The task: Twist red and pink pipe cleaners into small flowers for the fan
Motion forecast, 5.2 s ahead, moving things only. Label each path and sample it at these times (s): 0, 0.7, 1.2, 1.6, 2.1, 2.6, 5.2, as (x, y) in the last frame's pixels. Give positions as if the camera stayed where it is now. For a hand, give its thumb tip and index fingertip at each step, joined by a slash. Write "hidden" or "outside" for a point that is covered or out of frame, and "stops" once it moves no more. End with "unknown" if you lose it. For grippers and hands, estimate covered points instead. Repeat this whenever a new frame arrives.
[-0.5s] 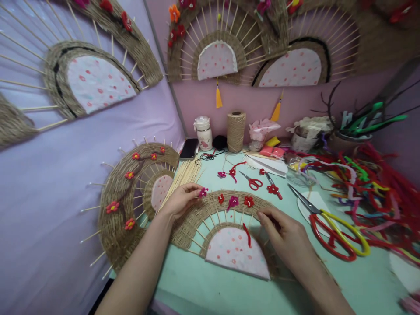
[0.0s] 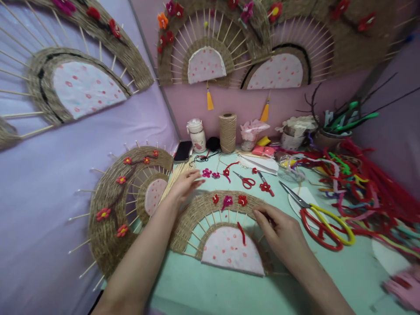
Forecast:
short red pipe cleaner piece: (242, 232) (242, 232) (242, 232) (240, 226) (237, 222) (302, 166) hidden
left hand: (198, 177)/(198, 175) (227, 205)/(224, 200) (222, 206)/(223, 207) (225, 206)/(228, 205) (245, 231)/(241, 238) (249, 242)/(240, 243) unknown
right hand: (256, 214)/(254, 216) (267, 207)/(265, 210) (253, 214)/(253, 216) (239, 227)/(241, 233) (240, 228)/(238, 228) (311, 176)/(300, 168) (354, 179)/(363, 183)

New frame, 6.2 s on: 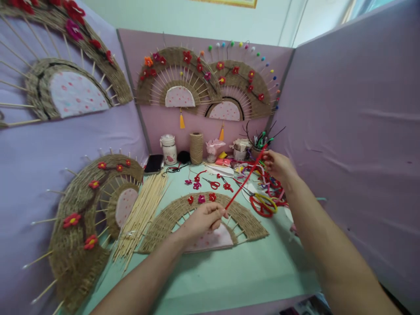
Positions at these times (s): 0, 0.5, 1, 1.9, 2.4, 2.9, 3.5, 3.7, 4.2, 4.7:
long red pipe cleaner: (245, 181) (229, 207) (232, 223) (182, 258) (180, 259) (183, 257) (185, 255) (184, 255) (181, 252) (181, 251)
left hand: (227, 209)/(226, 218) (222, 220)/(219, 230) (222, 247)/(216, 254) (206, 202)/(207, 206) (204, 203)/(204, 207) (205, 200)/(206, 205) (207, 201)/(203, 203) (207, 200)/(201, 199) (207, 201)/(207, 201) (207, 201)/(207, 201)
right hand: (266, 151)/(260, 156) (238, 176)/(241, 181) (234, 183)/(234, 182) (216, 194)/(213, 193) (209, 206)/(202, 205) (209, 204)/(202, 201) (208, 203)/(204, 199) (208, 202)/(204, 199) (209, 202)/(204, 201) (212, 201)/(206, 200)

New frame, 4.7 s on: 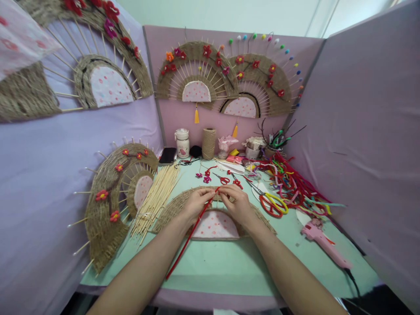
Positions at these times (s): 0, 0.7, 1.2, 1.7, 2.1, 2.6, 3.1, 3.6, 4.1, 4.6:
long red pipe cleaner: (190, 234) (194, 237) (202, 238) (205, 237) (205, 235) (205, 235) (210, 240) (208, 247) (188, 245) (183, 254)
left hand: (217, 193)/(217, 193) (220, 193)/(219, 192) (220, 194)/(219, 194) (219, 193)/(217, 193) (216, 191)/(215, 193) (215, 190)/(214, 190) (218, 194)/(219, 193) (222, 200)/(223, 202) (222, 198)/(222, 196) (219, 198)/(222, 199)
right hand: (222, 193)/(216, 192) (221, 194)/(219, 194) (223, 193)/(217, 192) (220, 193)/(215, 190) (220, 192)/(212, 188) (218, 193)/(212, 186) (224, 188)/(220, 188) (224, 198)/(220, 195) (223, 194)/(221, 192) (223, 195)/(223, 197)

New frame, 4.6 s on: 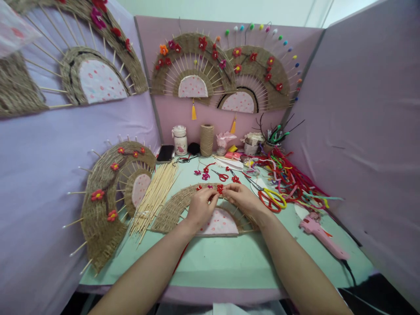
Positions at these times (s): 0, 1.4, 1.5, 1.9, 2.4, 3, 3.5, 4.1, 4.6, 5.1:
long red pipe cleaner: (183, 251) (202, 239) (199, 241) (203, 239) (198, 243) (217, 247) (230, 240) (239, 230) (236, 233) (218, 232)

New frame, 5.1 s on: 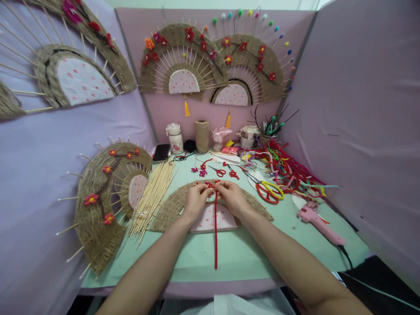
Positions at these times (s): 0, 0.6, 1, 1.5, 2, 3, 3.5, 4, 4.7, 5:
long red pipe cleaner: (216, 227) (202, 230) (199, 235) (201, 232) (204, 223) (215, 225) (212, 219) (200, 221) (197, 217) (196, 216)
left hand: (212, 189)/(212, 194) (218, 192)/(217, 197) (220, 196)/(219, 202) (218, 192)/(217, 197) (213, 187)/(214, 189) (212, 188)/(214, 190) (214, 188)/(216, 194) (215, 189)/(216, 188) (216, 193)/(215, 192) (216, 191)/(215, 193)
right hand: (214, 185)/(215, 189) (217, 190)/(212, 188) (217, 193)/(215, 193) (218, 186)/(214, 186) (215, 185)/(215, 187) (215, 185)/(218, 182) (217, 182)/(222, 181) (218, 181)/(221, 181) (218, 188)/(215, 190) (217, 189)/(218, 191)

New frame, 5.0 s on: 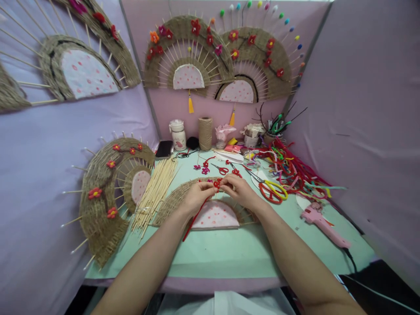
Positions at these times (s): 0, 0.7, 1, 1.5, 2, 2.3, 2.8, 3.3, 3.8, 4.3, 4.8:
long red pipe cleaner: (198, 213) (195, 215) (195, 217) (197, 217) (192, 233) (199, 226) (203, 213) (215, 187) (212, 217) (226, 215) (216, 213)
left hand: (219, 189)/(218, 190) (216, 188)/(216, 189) (216, 194)/(216, 191) (219, 194)/(218, 192) (219, 191)/(220, 191) (220, 190)/(220, 191) (219, 187)/(219, 187) (218, 190)/(218, 192) (215, 184)/(212, 181) (215, 184)/(213, 181) (215, 187)/(217, 186)
right hand: (220, 187)/(221, 189) (221, 188)/(218, 178) (223, 187)/(219, 189) (223, 189)/(223, 192) (221, 188)/(225, 191) (221, 185)/(224, 189) (219, 182)/(219, 186) (221, 185)/(224, 190) (220, 182)/(219, 187) (214, 188)/(218, 195) (219, 182)/(221, 186)

